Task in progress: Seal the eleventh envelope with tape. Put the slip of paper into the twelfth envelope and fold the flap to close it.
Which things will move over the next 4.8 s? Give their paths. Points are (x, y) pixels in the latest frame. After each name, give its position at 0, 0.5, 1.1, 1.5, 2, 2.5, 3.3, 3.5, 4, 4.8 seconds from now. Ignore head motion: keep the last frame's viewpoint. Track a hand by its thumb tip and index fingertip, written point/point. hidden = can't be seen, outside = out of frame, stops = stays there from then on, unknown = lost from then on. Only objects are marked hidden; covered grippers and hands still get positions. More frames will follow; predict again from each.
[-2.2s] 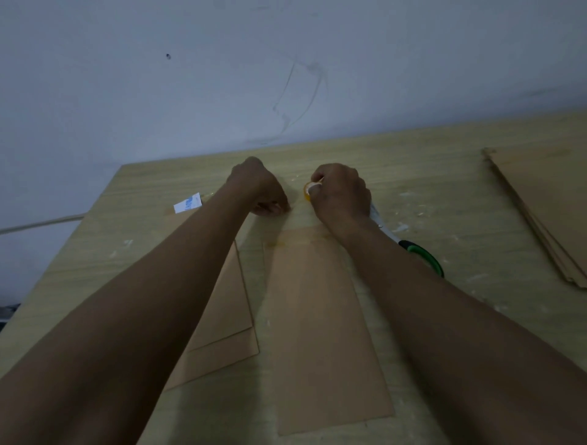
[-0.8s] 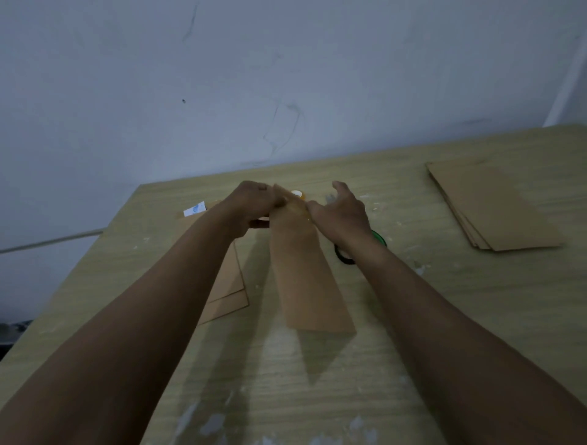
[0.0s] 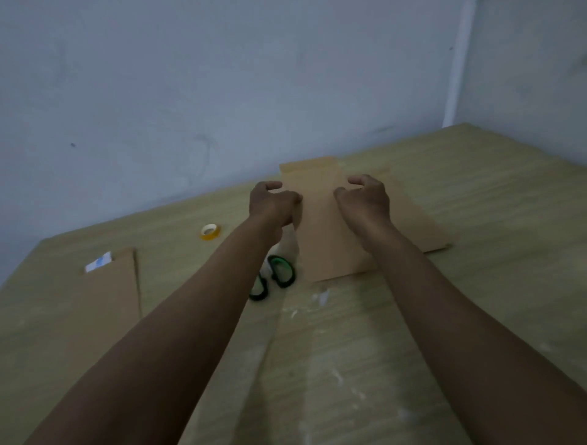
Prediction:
brown paper envelope: (327, 220) (384, 217) (401, 213) stops
brown paper envelope: (105, 307) (105, 307) (105, 307) (105, 307) (86, 321) (81, 311) (182, 282) (186, 287) (181, 292) (176, 293)
white paper slip with blue print: (98, 262) (98, 262) (98, 262) (98, 262) (98, 262) (108, 232) (187, 199) (201, 202) (199, 207) (198, 208)
left hand: (301, 197)/(283, 186) (363, 207)/(361, 203) (290, 199)/(279, 189) (142, 258)/(133, 247) (95, 298)/(87, 299) (66, 291)/(56, 276) (152, 219)/(163, 223) (167, 222)/(178, 224) (163, 209)/(173, 213) (153, 208)/(163, 216)
right hand: (338, 186)/(346, 176) (393, 198)/(404, 188) (305, 194)/(309, 183) (162, 247)/(169, 231) (105, 304)/(144, 282) (108, 297)/(138, 262) (201, 228)/(205, 216) (193, 195)/(204, 181) (192, 204)/(181, 199) (181, 212)/(181, 210)

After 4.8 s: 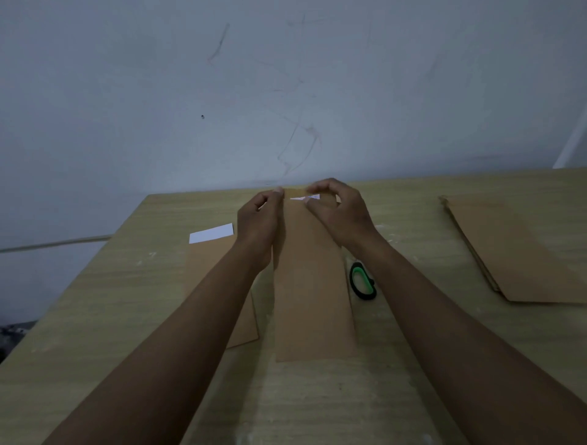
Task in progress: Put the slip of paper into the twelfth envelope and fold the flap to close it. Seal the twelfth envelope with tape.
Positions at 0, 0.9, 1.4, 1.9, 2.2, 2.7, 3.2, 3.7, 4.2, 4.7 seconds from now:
brown paper envelope: (312, 273) (317, 300) (306, 290) (320, 315) stops
small yellow tape roll: (308, 221) (308, 221) (308, 221) (308, 221) (308, 221) (306, 221) (296, 203) (302, 193) (305, 219) (308, 236)
left hand: (282, 188)/(289, 198) (301, 217)/(293, 217) (276, 209)/(281, 204) (281, 242)/(284, 242) (283, 241)/(286, 235) (282, 216)/(285, 215) (277, 205)/(289, 208) (291, 223)/(303, 223) (280, 241)/(282, 241) (277, 245)/(279, 247)
right hand: (306, 198)/(307, 196) (307, 213)/(307, 218) (336, 207)/(322, 198) (328, 234)/(323, 232) (326, 232)/(325, 229) (306, 215)/(314, 214) (300, 198)/(300, 193) (310, 188)/(310, 183) (312, 216)/(311, 205) (314, 235)/(308, 227)

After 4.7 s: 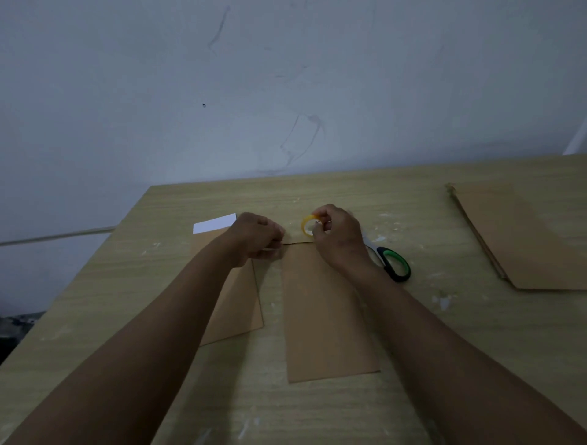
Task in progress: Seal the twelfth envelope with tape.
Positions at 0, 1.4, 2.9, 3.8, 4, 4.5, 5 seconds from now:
small yellow tape roll: (312, 226) (315, 233) (336, 227) (339, 230) (341, 229) (346, 224) (347, 221)
left hand: (281, 235)/(283, 237) (290, 243)/(276, 239) (307, 250)/(296, 258) (316, 254)/(309, 252) (318, 254)/(310, 252) (323, 251)/(312, 239) (326, 251)/(323, 234)
right hand: (318, 224)/(312, 216) (316, 230)/(307, 222) (345, 229)/(333, 215) (346, 228)/(338, 211) (349, 224)/(344, 210) (350, 218)/(347, 210) (351, 217)/(341, 209)

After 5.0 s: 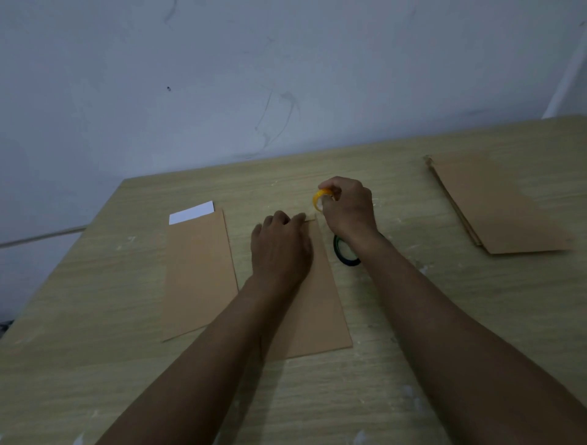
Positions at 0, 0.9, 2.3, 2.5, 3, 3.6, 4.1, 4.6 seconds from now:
small yellow tape roll: (323, 200) (333, 199) (327, 195) (328, 197) (335, 203) (340, 199) (341, 200) (326, 197)
left hand: (303, 232)/(300, 215) (317, 228)/(306, 223) (318, 236)/(308, 219) (318, 236)/(310, 222) (320, 235)/(314, 220) (332, 235)/(313, 225) (328, 234)/(315, 221) (325, 203)/(309, 194)
right hand: (327, 196)/(317, 188) (335, 195)/(333, 185) (331, 191)/(324, 182) (333, 192)/(325, 184) (337, 198)/(326, 193) (341, 194)/(335, 188) (344, 190)/(336, 186) (332, 195)/(321, 187)

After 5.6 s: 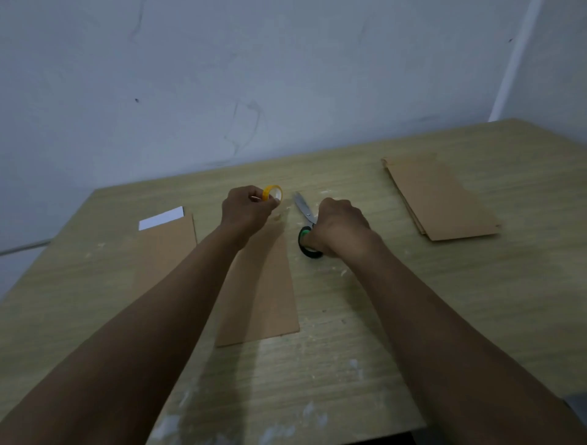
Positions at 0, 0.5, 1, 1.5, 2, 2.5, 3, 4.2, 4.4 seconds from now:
scissors with green and black handles: (315, 225) (323, 236) (328, 242) (307, 237) (303, 233) (318, 219) (318, 221) (329, 221) (329, 221)
left hand: (277, 198)/(271, 204) (276, 198)/(269, 201) (274, 194)/(269, 197) (282, 187)/(278, 192) (282, 183)/(281, 192) (279, 185)/(277, 195) (279, 187)/(277, 195) (250, 204)/(240, 193) (246, 207)/(239, 196)
right hand: (310, 238)/(322, 222) (307, 244)/(326, 243) (312, 261)/(331, 253) (301, 251)/(313, 237) (302, 243)/(309, 232) (313, 224)/(327, 213) (317, 214)/(326, 207) (270, 183)/(270, 177) (265, 184)/(265, 179)

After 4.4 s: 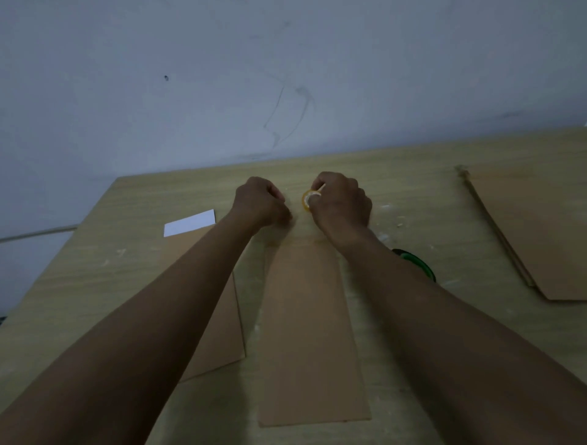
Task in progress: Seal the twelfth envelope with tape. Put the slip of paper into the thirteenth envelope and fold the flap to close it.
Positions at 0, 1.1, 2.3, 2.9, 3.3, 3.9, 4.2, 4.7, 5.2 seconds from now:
brown paper envelope: (307, 323) (325, 328) (479, 228) (545, 226) (543, 231) (461, 194) stops
brown paper envelope: (206, 298) (206, 298) (206, 298) (206, 298) (206, 298) (206, 298) (206, 298) (188, 302) (181, 311)
left hand: (290, 219)/(282, 206) (302, 258)/(276, 242) (446, 207)/(409, 185) (514, 208)/(492, 214) (501, 199)/(472, 188) (285, 214)/(272, 196) (212, 236)/(193, 208) (183, 247)/(169, 230) (164, 242)/(148, 213)
right hand: (315, 193)/(314, 186) (326, 213)/(321, 211) (495, 185)/(511, 163) (552, 203)/(569, 189) (532, 198)/(544, 172) (309, 214)/(310, 192) (228, 232)/(231, 208) (196, 244)/(215, 215) (204, 220)/(226, 200)

